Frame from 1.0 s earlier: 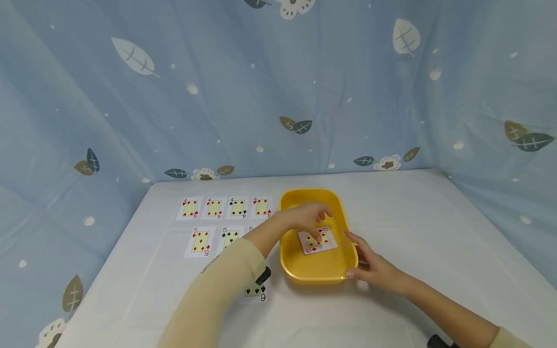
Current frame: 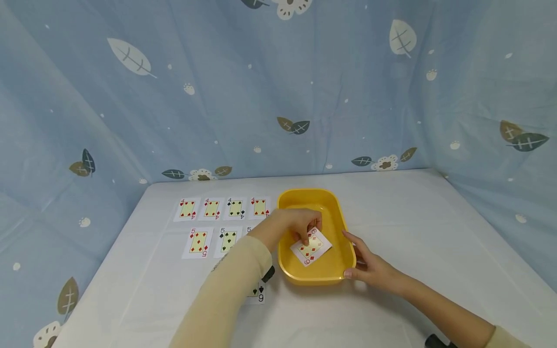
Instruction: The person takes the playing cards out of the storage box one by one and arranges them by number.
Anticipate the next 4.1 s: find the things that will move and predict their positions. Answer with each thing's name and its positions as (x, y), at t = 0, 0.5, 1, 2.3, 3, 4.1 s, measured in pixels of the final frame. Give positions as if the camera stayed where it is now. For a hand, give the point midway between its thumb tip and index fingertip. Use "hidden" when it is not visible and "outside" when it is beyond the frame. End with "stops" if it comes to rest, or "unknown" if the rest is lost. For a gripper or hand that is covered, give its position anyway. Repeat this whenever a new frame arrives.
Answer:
six of diamonds playing card: (311, 246) (317, 240) (317, 239) (255, 227) (226, 231) (215, 280)
left hand: (313, 240) (314, 228) (313, 225) (248, 213) (215, 219) (209, 271)

